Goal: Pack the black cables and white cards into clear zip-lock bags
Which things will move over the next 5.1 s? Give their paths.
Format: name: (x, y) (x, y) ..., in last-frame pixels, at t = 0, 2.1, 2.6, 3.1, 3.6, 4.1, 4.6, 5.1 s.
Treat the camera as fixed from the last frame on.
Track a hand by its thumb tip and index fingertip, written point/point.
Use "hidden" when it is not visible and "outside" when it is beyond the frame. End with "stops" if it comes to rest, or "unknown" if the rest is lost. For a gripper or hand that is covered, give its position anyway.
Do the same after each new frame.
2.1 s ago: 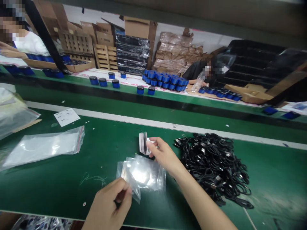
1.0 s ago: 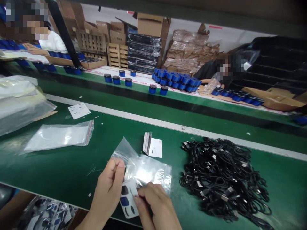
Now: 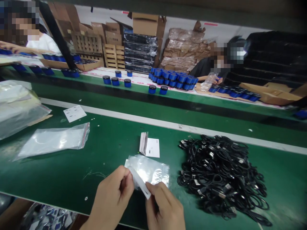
clear zip-lock bag: (135, 174) hidden (133, 174) (134, 173) (140, 177) (147, 209) (147, 208) (154, 215)
white printed card: (140, 183) hidden (131, 171) (132, 170) (136, 174) (144, 210) (146, 213) (154, 222)
coiled black USB cable: hidden hidden (193, 164) (149, 186) (147, 184) (146, 204) (149, 207) (151, 213)
right hand: (153, 191)/(144, 186) (194, 151)/(194, 155) (185, 156)/(183, 160) (153, 197)/(144, 188) (155, 193)/(148, 193) (151, 208)/(163, 211) (158, 197)/(156, 202) (165, 189)/(169, 207)

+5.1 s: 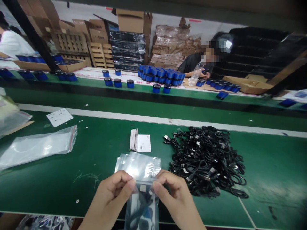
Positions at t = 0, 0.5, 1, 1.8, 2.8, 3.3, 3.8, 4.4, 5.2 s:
clear zip-lock bag: (142, 206) (141, 203) (143, 199) (142, 199) (121, 197) hidden hidden hidden hidden
white printed card: (142, 212) (141, 209) (144, 208) hidden (119, 200) hidden hidden hidden hidden
coiled black USB cable: (140, 204) (138, 203) (139, 201) (142, 199) (118, 199) hidden hidden hidden hidden
left hand: (137, 177)/(132, 193) (139, 176)/(136, 190) (139, 171)/(137, 184) (138, 183)/(140, 178) (119, 179)/(121, 192) unknown
right hand: (153, 180)/(157, 196) (148, 178)/(149, 187) (144, 175)/(145, 181) (148, 178)/(143, 197) (147, 176)/(143, 180) (149, 183)/(143, 184) (151, 190)/(139, 191) (154, 176)/(145, 183) (147, 180)/(149, 187)

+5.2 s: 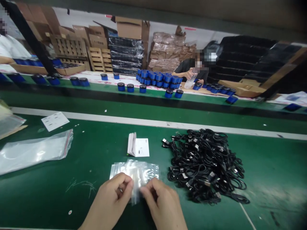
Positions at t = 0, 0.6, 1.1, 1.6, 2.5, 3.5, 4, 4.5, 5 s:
clear zip-lock bag: (136, 182) (136, 177) (134, 177) (137, 176) (135, 175) (115, 173) (108, 163) (125, 168) (129, 171)
white printed card: (142, 148) (142, 148) (142, 148) (142, 148) (142, 148) (142, 195) (121, 203) (126, 188) (131, 175)
left hand: (133, 181)/(131, 192) (132, 182)/(133, 192) (135, 187)/(131, 198) (132, 187)/(128, 202) (123, 190)/(120, 205) (114, 170)/(116, 185) (104, 168)/(106, 180) (120, 179)/(116, 191) (132, 191)/(134, 198)
right hand: (145, 187)/(147, 194) (145, 184)/(138, 189) (139, 190)/(140, 202) (136, 196)/(141, 204) (144, 181)/(144, 192) (142, 175)/(147, 190) (111, 217)/(124, 187) unknown

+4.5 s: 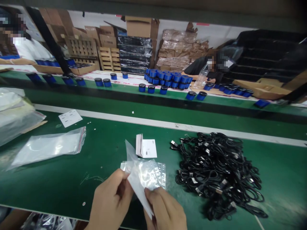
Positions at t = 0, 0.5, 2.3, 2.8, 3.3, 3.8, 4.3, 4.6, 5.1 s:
clear zip-lock bag: (134, 167) (138, 170) (136, 171) (136, 171) (136, 171) (143, 179) (142, 178) (145, 176) (149, 193)
white printed card: (135, 187) (140, 175) (133, 172) (133, 171) (133, 171) (139, 180) (134, 177) (136, 178) (137, 188)
coiled black USB cable: hidden hidden hidden (185, 146) (152, 188) (154, 196) (148, 191) (147, 185) (148, 194)
left hand: (130, 177)/(127, 189) (142, 191)/(144, 198) (146, 181)/(145, 191) (144, 179)/(143, 192) (143, 180)/(143, 187) (141, 189)/(145, 192) (144, 198)/(152, 207) (143, 195)/(151, 203) (150, 206)/(156, 217)

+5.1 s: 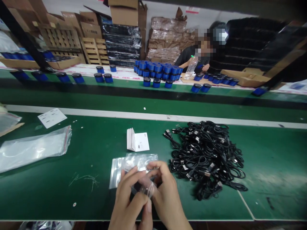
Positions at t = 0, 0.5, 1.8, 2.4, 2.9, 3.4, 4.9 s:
clear zip-lock bag: (140, 185) (133, 191) (139, 196) (143, 198) (141, 201) (142, 200) hidden
white printed card: (129, 182) (131, 193) (138, 200) (142, 208) (139, 214) (142, 207) hidden
coiled black USB cable: (139, 187) (131, 188) (140, 198) (144, 202) (141, 206) (143, 203) hidden
left hand: (141, 198)/(147, 207) (140, 190)/(139, 187) (130, 176)/(128, 187) (141, 175)/(145, 178) (138, 179)/(143, 188) (142, 181)/(143, 190) unknown
right hand: (143, 177)/(148, 174) (146, 182)/(142, 175) (151, 176)/(151, 186) (146, 175)/(143, 187) (144, 179)/(144, 191) (146, 181)/(147, 192) (138, 184)/(129, 186)

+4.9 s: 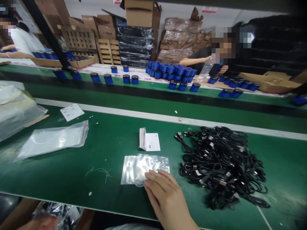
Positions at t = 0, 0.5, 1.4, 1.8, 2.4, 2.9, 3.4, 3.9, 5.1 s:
clear zip-lock bag: (145, 172) (145, 200) (147, 175) (144, 175) (144, 173) (142, 180) (138, 171) (137, 170) (121, 157)
white printed card: (153, 142) (153, 142) (153, 142) (153, 142) (153, 142) (153, 142) (153, 142) (152, 141) (130, 197)
right hand: (151, 183)/(142, 183) (159, 195)/(159, 173) (146, 190)/(151, 199) (143, 189)/(153, 201) (153, 195)/(145, 184) (151, 192)/(145, 197) (150, 166)/(151, 153) (146, 131)/(151, 127) (131, 206)/(139, 177)

